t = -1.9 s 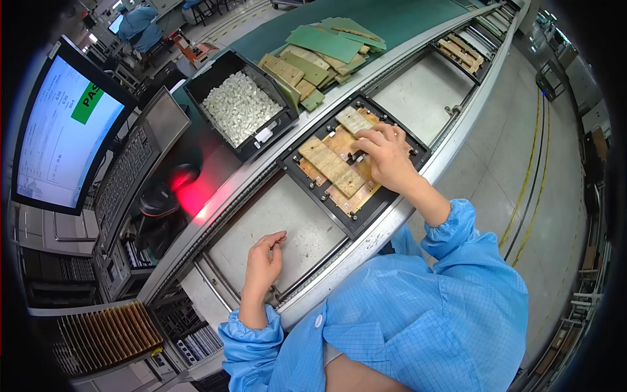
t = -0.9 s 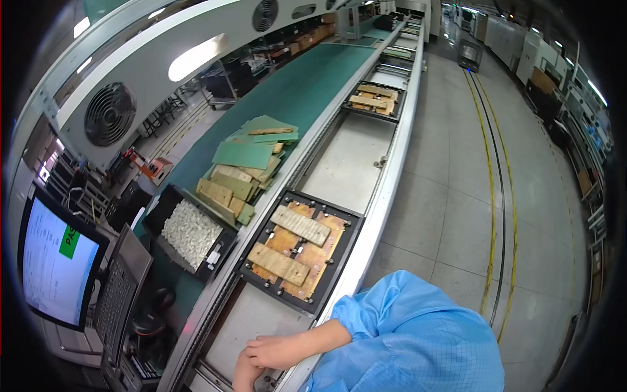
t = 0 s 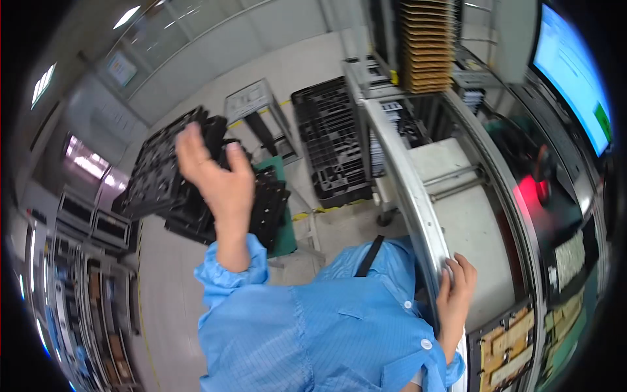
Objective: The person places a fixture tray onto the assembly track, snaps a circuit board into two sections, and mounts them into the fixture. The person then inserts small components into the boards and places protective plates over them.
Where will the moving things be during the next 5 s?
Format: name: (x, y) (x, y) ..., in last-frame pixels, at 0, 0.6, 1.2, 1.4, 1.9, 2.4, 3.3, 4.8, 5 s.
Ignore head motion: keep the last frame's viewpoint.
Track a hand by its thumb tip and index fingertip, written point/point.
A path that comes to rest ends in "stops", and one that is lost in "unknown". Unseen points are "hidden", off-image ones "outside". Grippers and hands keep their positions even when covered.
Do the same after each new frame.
black fixture tray: (165, 162) (168, 166) (174, 156) (253, 133) (501, 197) (495, 200) (495, 223) (510, 198) (510, 198)
left hand: (231, 148)/(193, 125) (150, 195)/(150, 192) (157, 176)/(121, 196) (214, 157)/(171, 148) (485, 229)/(490, 155) (399, 103)/(443, 134) (465, 161)/(465, 178) outside outside
right hand: (449, 274)/(450, 263) (453, 278)/(452, 271) (457, 278)/(458, 269) (458, 280)/(466, 264) (471, 271)/(471, 256) (489, 274)/(513, 263) (494, 277)/(509, 275) (495, 275)/(511, 267) (502, 274)/(513, 267)

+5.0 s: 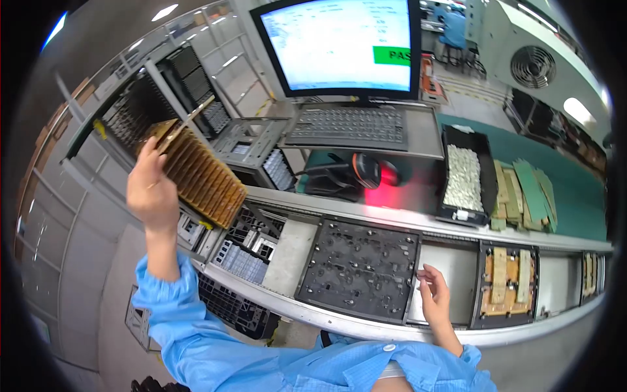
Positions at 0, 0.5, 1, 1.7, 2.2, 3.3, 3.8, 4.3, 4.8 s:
yellow circuit board section: (186, 120) (374, 284) (422, 201) (418, 180) (400, 246) (379, 271) (393, 256) (395, 246) (411, 239)
yellow circuit board section: (169, 140) (402, 305) (422, 231) (415, 210) (431, 265) (416, 281) (429, 262) (434, 250) (448, 251)
left hand: (153, 161)/(154, 147) (343, 326)/(349, 316) (269, 202)/(279, 201) (281, 204)/(289, 204) (294, 209)/(301, 212) (382, 288)/(380, 254) (407, 276)/(391, 247) (411, 259)/(394, 237) (416, 250)/(406, 231)
right hand: (421, 282)/(425, 265) (431, 284)/(405, 278) (431, 236)/(424, 230) (422, 217)/(413, 214) (452, 247)/(438, 239) (433, 270)/(414, 262) (412, 279)/(427, 254) (418, 265)/(438, 243) (423, 259)/(447, 244)

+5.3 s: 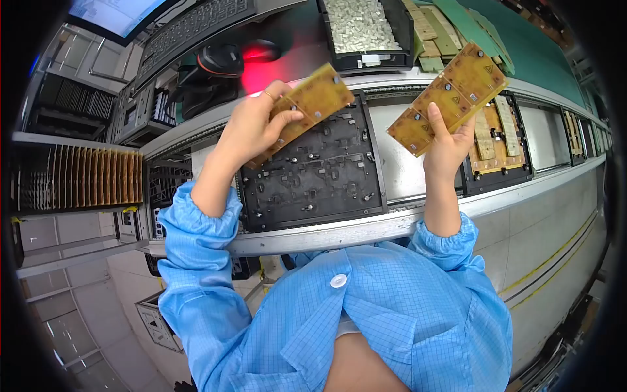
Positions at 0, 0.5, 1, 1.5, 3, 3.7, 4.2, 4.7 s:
yellow circuit board section: (299, 113) (303, 132) (307, 131) stops
yellow circuit board section: (449, 100) (445, 104) (442, 105) (425, 113) (321, 180) stops
left hand: (297, 111)/(288, 91) (317, 134)/(317, 112) (318, 147)/(323, 109) (451, 258)/(452, 230) (272, 185)/(283, 170) (286, 201)/(288, 173) (295, 159)/(301, 149) (296, 153)/(303, 148)
right hand: (432, 103)/(453, 92) (431, 107)/(449, 93) (426, 108)/(444, 94) (421, 106)/(425, 92) (370, 167)/(364, 153) (350, 190)/(337, 175) (332, 155)/(337, 146) (323, 166)/(335, 160)

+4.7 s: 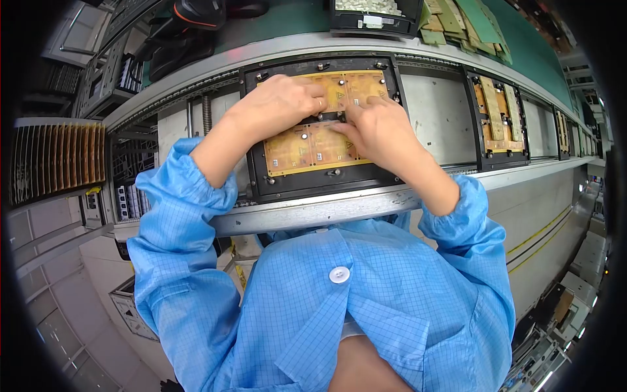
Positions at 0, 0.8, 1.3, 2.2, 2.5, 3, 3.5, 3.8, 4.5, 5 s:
left hand: (309, 112)/(317, 107) (263, 177)/(265, 171) (268, 174)/(275, 166) (265, 136)/(263, 134) (264, 137)/(264, 132) (259, 117)/(255, 106) (261, 117)/(264, 107) (260, 116)/(264, 102) (264, 83)/(266, 78) (240, 85)/(244, 69)
right hand: (341, 130)/(356, 123) (349, 163)/(358, 154) (397, 158)/(407, 164) (409, 128)/(405, 122) (400, 119)/(401, 118) (401, 106)/(404, 89) (393, 100)/(397, 92) (393, 101)/(392, 97) (387, 67)/(390, 65) (334, 66)/(350, 55)

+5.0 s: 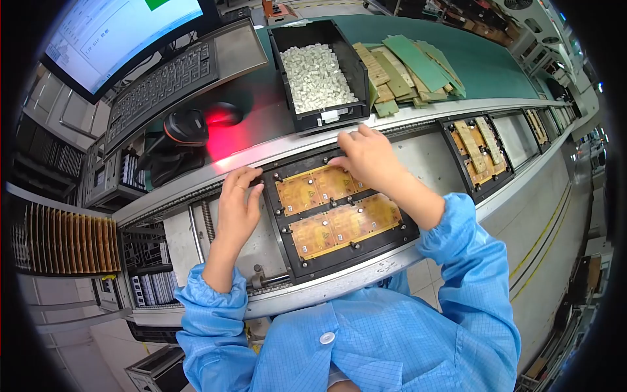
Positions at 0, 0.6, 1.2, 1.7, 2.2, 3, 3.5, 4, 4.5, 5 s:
black fixture tray: (336, 207) (334, 207) (291, 218) stops
yellow circuit board section: (328, 184) (329, 183) (285, 195) stops
yellow circuit board section: (345, 225) (342, 225) (295, 241) (298, 235) stops
small white connector: hidden hidden hidden hidden hidden (273, 232) (268, 226) (228, 186) (234, 189) (242, 189)
small white connector: hidden hidden hidden hidden hidden (328, 205) (316, 212) (305, 173) (306, 172) (311, 170)
left hand: (258, 188)/(259, 173) (238, 200)/(238, 188) (318, 120)/(322, 101) (320, 85)/(319, 74) (333, 82)/(331, 81) (266, 236)/(269, 230) (270, 229)/(265, 220) (228, 189)/(229, 180) (232, 192)/(232, 183) (238, 191)/(240, 185)
right hand: (334, 158)/(346, 146) (371, 130)/(387, 140) (342, 164)/(358, 191) (349, 181)/(358, 184) (348, 177)/(358, 180) (334, 208)/(332, 203) (320, 214)/(318, 209) (310, 173)/(306, 171) (313, 172)/(309, 169) (312, 228)/(303, 223)

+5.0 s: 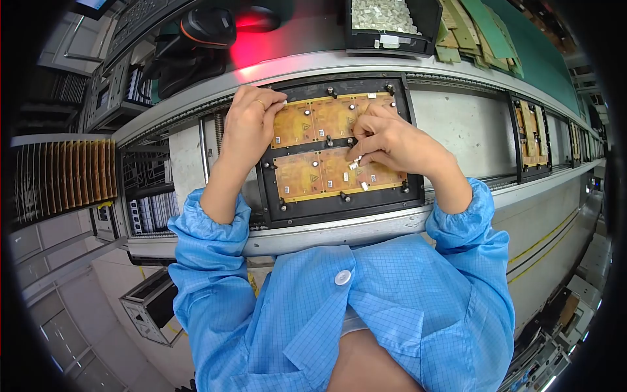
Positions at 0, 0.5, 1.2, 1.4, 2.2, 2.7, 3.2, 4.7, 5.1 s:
small white connector: (356, 159) (376, 118) (385, 93) (384, 93) (384, 96) (380, 141) stops
small white connector: (353, 166) (353, 166) (353, 166) (353, 166) (353, 166) (353, 166) (353, 166) (301, 153) (302, 153)
left hand: (277, 104)/(282, 97) (284, 108)/(289, 101) (281, 110)/(288, 104) (280, 108)/(286, 103) (282, 112)/(290, 104) (334, 171)/(338, 157) (347, 172)/(345, 160) (295, 156)/(301, 149) (296, 155)/(301, 148)
right hand: (366, 165)/(357, 156) (376, 124)/(374, 114) (390, 97)/(390, 90) (389, 96)/(389, 89) (394, 102)/(389, 96) (390, 145)/(384, 138) (389, 144)/(384, 139) (384, 139)/(376, 128) (397, 130)/(392, 117)

